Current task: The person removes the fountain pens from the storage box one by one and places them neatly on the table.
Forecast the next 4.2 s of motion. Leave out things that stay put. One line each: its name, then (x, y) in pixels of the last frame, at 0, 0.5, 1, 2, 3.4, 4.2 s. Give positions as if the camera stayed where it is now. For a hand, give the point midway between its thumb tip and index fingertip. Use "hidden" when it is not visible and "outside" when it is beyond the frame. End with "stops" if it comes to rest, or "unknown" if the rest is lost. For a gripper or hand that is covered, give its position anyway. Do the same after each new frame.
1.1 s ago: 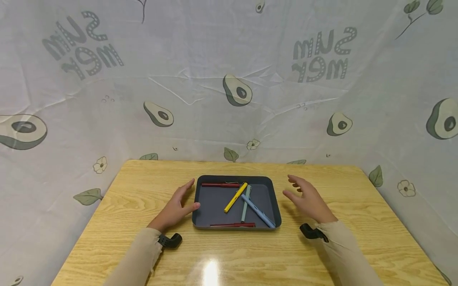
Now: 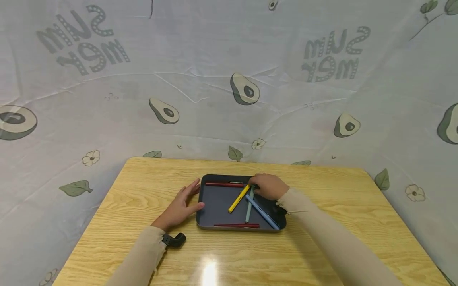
pale green fountain pen: (250, 205) (247, 201) (246, 192) (259, 188) (302, 201) (303, 202)
right hand: (255, 190) (260, 191) (264, 191) (279, 189) (318, 199) (319, 192)

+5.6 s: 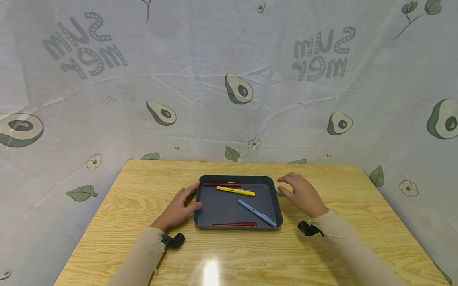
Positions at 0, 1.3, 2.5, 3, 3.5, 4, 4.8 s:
yellow fountain pen: (236, 191) (236, 191) (235, 191) (235, 189) (233, 191) (237, 178) (274, 175)
right hand: (282, 185) (259, 186) (252, 195) (251, 194) (249, 191) (255, 180) (293, 178)

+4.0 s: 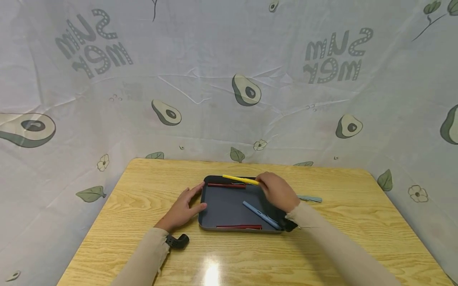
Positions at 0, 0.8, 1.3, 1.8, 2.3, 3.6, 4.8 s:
yellow fountain pen: (243, 180) (280, 178) (301, 184) (302, 189) stops
right hand: (261, 183) (299, 182) (320, 188) (321, 192) (322, 191) (321, 191) (316, 193)

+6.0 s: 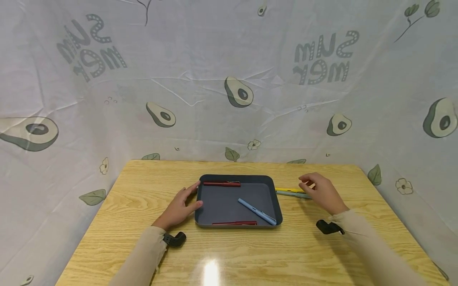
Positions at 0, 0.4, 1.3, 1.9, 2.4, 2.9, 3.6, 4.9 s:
dark red fountain pen: (222, 184) (222, 184) (222, 184) (221, 186) (220, 189) (220, 192) (225, 186) (258, 180)
right hand: (303, 182) (284, 186) (243, 186) (237, 190) (236, 193) (237, 192) (242, 186) (277, 182)

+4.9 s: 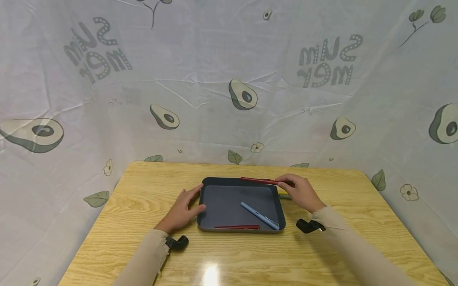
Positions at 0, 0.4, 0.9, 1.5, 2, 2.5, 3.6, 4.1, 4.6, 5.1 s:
dark red fountain pen: (261, 181) (280, 178) (294, 184) (301, 186) stops
right hand: (281, 183) (299, 181) (312, 185) (317, 187) (315, 188) (312, 189) (311, 192) (312, 188) (306, 189) (287, 201)

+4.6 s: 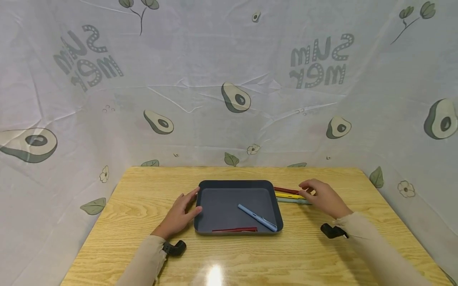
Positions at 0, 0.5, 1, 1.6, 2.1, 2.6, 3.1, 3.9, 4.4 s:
dark red fountain pen: (235, 230) (235, 230) (235, 230) (235, 230) (234, 230) (233, 225) (237, 213) (250, 200) (259, 196)
right hand: (303, 190) (283, 202) (258, 221) (252, 228) (253, 230) (251, 223) (256, 212) (269, 202) (277, 198)

